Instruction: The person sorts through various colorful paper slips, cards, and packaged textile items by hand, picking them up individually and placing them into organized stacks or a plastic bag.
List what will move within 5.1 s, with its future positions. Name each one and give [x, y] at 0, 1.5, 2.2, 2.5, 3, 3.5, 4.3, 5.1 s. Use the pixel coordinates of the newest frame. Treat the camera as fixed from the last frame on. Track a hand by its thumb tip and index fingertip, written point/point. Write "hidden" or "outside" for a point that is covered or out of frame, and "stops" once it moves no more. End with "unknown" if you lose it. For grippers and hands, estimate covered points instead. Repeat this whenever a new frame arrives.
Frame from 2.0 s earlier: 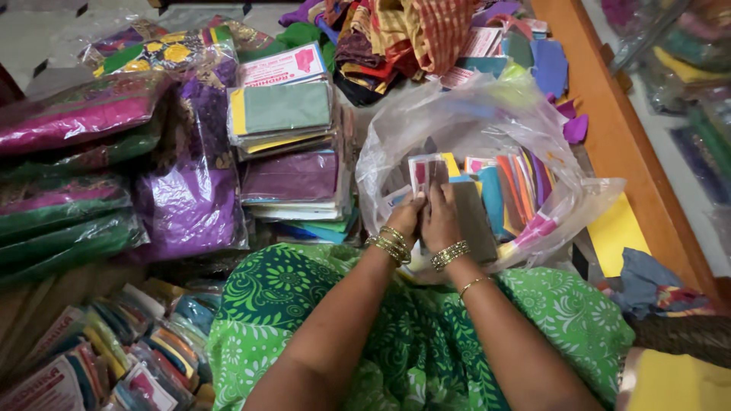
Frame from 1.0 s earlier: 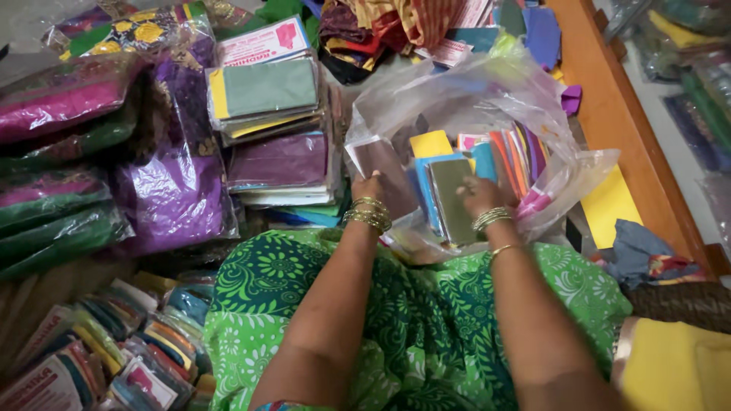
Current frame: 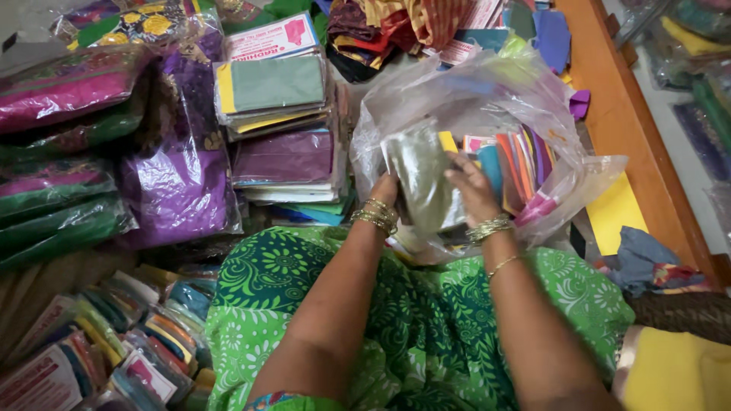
stack of wrapped fabric packets: [394, 183] [397, 183] [403, 188] [394, 182] [394, 182] [401, 180] [385, 182] [421, 202]
olive green fabric packet: [420, 177] [402, 183] hidden hidden hidden hidden hidden hidden
packet with pink and white label: hidden [480, 154] [422, 178] [402, 181] [401, 181] hidden hidden hidden
olive packet with pink and white label: hidden [467, 208] [465, 202] [464, 200] [488, 182] [427, 174] [390, 182] [424, 203]
blue packet with Lakshmi label: [443, 184] [443, 184] [443, 184] [443, 184] [443, 184] [443, 184] [449, 185] [270, 158]
left hand: [399, 167]/[406, 173] [394, 169]/[388, 172] [398, 162]/[404, 169] [399, 174]/[391, 171] [395, 172]/[388, 169] [403, 166]/[410, 171] [385, 172]/[374, 168] [403, 162]/[385, 164]
right hand: [452, 176]/[453, 157] [502, 158]/[501, 138] [427, 187]/[441, 159] [460, 175]/[471, 164] [488, 184]/[490, 167] [438, 179]/[443, 159] [438, 212]/[451, 189] [375, 120]/[366, 110]

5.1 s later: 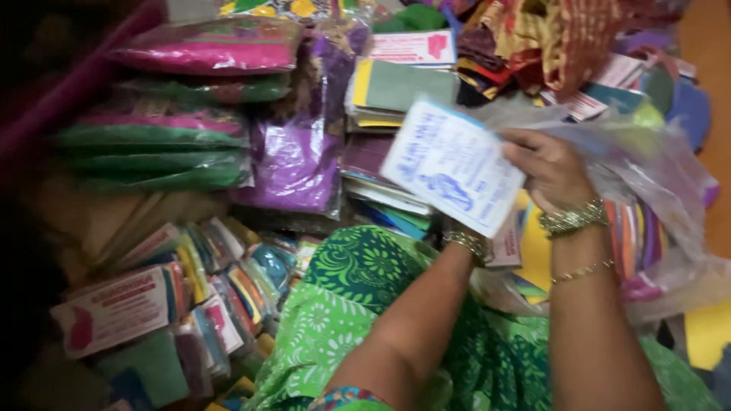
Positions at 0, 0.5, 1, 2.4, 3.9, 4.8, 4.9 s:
stack of wrapped fabric packets: [500, 240] [494, 220] [492, 220] [483, 211] [480, 218] [486, 200] [485, 198]
olive packet with pink and white label: [504, 242] hidden hidden [485, 210] hidden hidden hidden
blue packet with Lakshmi label: [453, 167] [394, 162] [408, 162] [388, 161] [388, 161] hidden hidden
yellow fabric packet: [533, 234] [533, 234] hidden [559, 224] [496, 221] [489, 199] [488, 196]
folded blue and green cloth pieces: hidden hidden hidden hidden [561, 211] [398, 161] [397, 158]
left hand: [496, 195]/[474, 190] [494, 191]/[475, 192] [494, 192]/[471, 179] [490, 202]/[484, 202] [486, 204]/[472, 198] [493, 208]/[477, 213] [494, 211]/[478, 215]
right hand: [511, 151]/[501, 138] [452, 156]/[457, 140] [461, 146]/[460, 139] [555, 231]/[557, 218] [587, 220]/[593, 206] [417, 179]/[394, 160] [402, 187]/[380, 167]

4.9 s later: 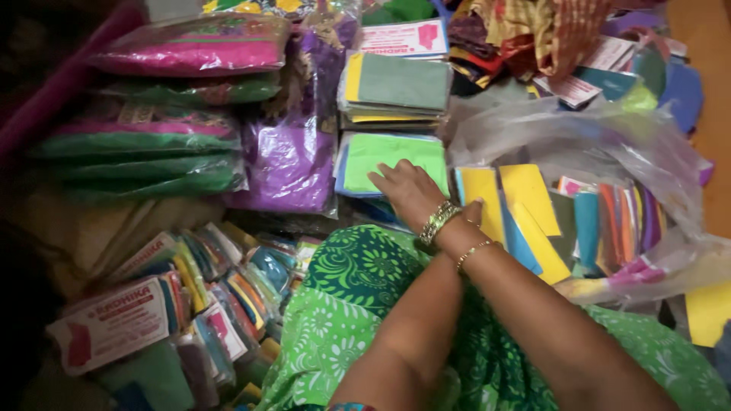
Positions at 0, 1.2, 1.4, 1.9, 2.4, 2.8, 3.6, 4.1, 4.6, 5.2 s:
stack of wrapped fabric packets: [479, 200] [486, 217] [483, 220] [479, 216] [499, 222] [501, 224] [502, 228] [492, 219] [510, 216] [503, 190]
yellow fabric packet: [482, 200] [478, 216] [473, 218] [470, 216] hidden hidden hidden hidden hidden hidden
light blue fabric packet: [520, 242] [520, 242] [564, 232] [525, 227] [508, 222] [507, 222] [485, 201] [471, 193] hidden hidden
yellow fabric packet: [528, 196] [528, 196] [592, 219] [570, 223] [609, 222] [613, 213] [508, 230] [497, 220] hidden hidden
yellow fabric packet: hidden hidden hidden hidden [546, 205] [546, 205] [537, 208] [562, 200] [504, 207] [495, 189]
white Lakshmi label card: hidden hidden [531, 253] [531, 253] [531, 253] [531, 253] [531, 253] [531, 253] [514, 244] [499, 235]
left hand: [488, 213]/[472, 217] [478, 205]/[460, 206] [475, 205]/[458, 206] [475, 199]/[468, 210] [487, 206]/[474, 207] [487, 205]/[477, 200] [499, 219]/[484, 210] [482, 210]/[464, 208] [467, 191]/[469, 204] [489, 189]/[454, 171]
right hand: [397, 193]/[373, 174] [525, 259]/[545, 250] [568, 244]/[582, 243] [542, 234]/[546, 230] [589, 220]/[596, 220] [597, 214]/[605, 205] [542, 223]/[546, 216] [549, 224]/[576, 211] [522, 231]/[532, 209] [504, 255]/[510, 245]

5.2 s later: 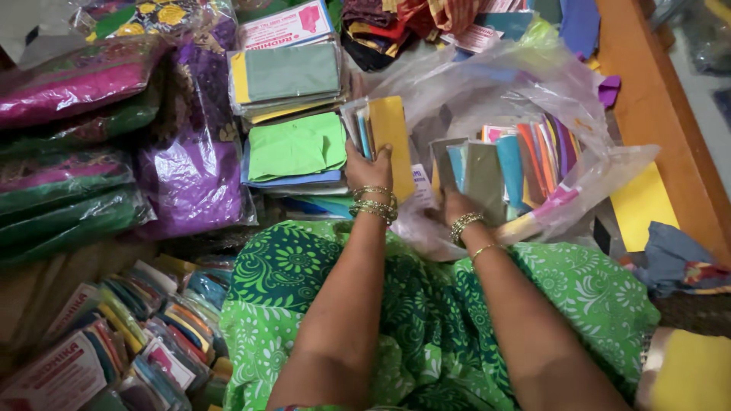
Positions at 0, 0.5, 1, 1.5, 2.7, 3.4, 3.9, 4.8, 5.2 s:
stack of wrapped fabric packets: [380, 146] [375, 146] [405, 180] [415, 141] outside [269, 25] [281, 39] stops
yellow fabric packet: [392, 146] [387, 144] [413, 185] [410, 138] outside [238, 15] [253, 24] [286, 41] [286, 41]
white Lakshmi label card: [424, 188] [425, 189] [428, 110] [277, 149] [311, 154] stops
bunch of pink and multicolored cloth pieces: hidden hidden hidden hidden [403, 197] [403, 197] [403, 197] [438, 231] [446, 234]
translucent plastic bag: [497, 146] [497, 146] [497, 146] [497, 146] [497, 146] [497, 146] [497, 146] [519, 163] [516, 157]
left hand: [390, 148]/[354, 139] [384, 146]/[346, 138] [408, 159]/[380, 153] [427, 167]/[409, 160] [168, 43]/[198, 24] [197, 60]/[221, 61] [217, 43]/[202, 44] [435, 204]/[432, 185] [417, 194]/[413, 169]
right hand: [434, 206]/[439, 194] [431, 215]/[441, 197] [458, 122]/[455, 113] [282, 133]/[268, 110] outside [303, 13]/outside [407, 65]/[411, 62] [438, 244]/[441, 220] [440, 236]/[457, 210]

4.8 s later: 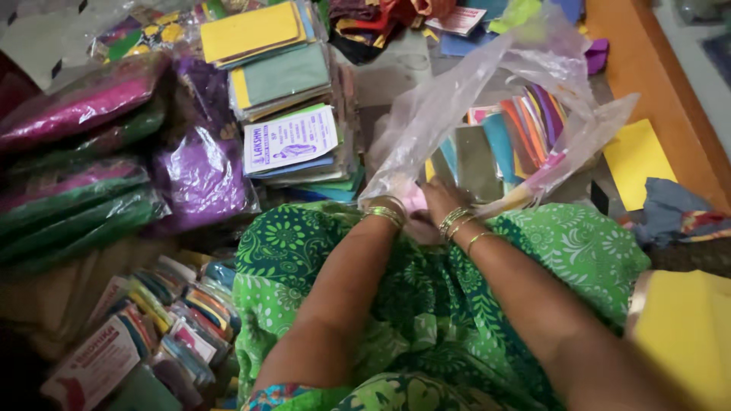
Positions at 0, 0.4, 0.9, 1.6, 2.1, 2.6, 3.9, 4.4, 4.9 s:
bunch of pink and multicolored cloth pieces: [411, 198] [420, 201] [433, 219] [439, 196] [493, 165] [440, 195] hidden hidden hidden
translucent plastic bag: [491, 131] [488, 127] [486, 125] [491, 127] [470, 130] [474, 124] [474, 124] [463, 114] [443, 136]
left hand: [416, 179]/[412, 161] [398, 170]/[393, 148] [411, 165]/[404, 153] [413, 178]/[407, 176] [405, 198]/[400, 189] [419, 180]/[425, 183] [428, 144]/[428, 146] [436, 117]/[436, 120] [428, 115]/[425, 119]
right hand: [417, 213]/[420, 191] [420, 206]/[435, 181] [430, 224]/[436, 212] [447, 201]/[452, 180] [498, 162]/[525, 122] [451, 195]/[445, 170] unknown

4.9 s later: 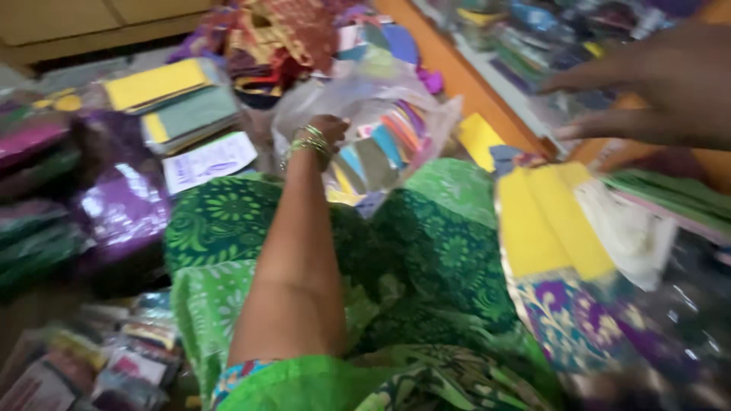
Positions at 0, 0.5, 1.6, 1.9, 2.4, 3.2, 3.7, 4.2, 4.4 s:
bundle of multicolored fabric packets: [388, 143] [388, 143] [379, 122] [376, 122] [387, 116] [332, 98] [337, 105] [362, 126] [367, 133]
translucent plastic bag: [360, 135] [381, 123] [373, 127] stops
left hand: [345, 122]/[344, 127] [343, 176]/[341, 174] [351, 161]/[343, 155] [349, 158]/[345, 153] [356, 168]/[340, 154] [335, 155]/[314, 152] [331, 130]/[319, 139] [328, 144]/[323, 145] [345, 149]/[350, 149]
right hand: [573, 140]/[555, 85] [371, 187]/[365, 184] [403, 126]/[417, 102] [404, 135]/[423, 102] [428, 101]/[436, 108] [357, 119]/[358, 110] [359, 142]/[365, 119] [387, 137]/[381, 126] [377, 147]/[372, 142]

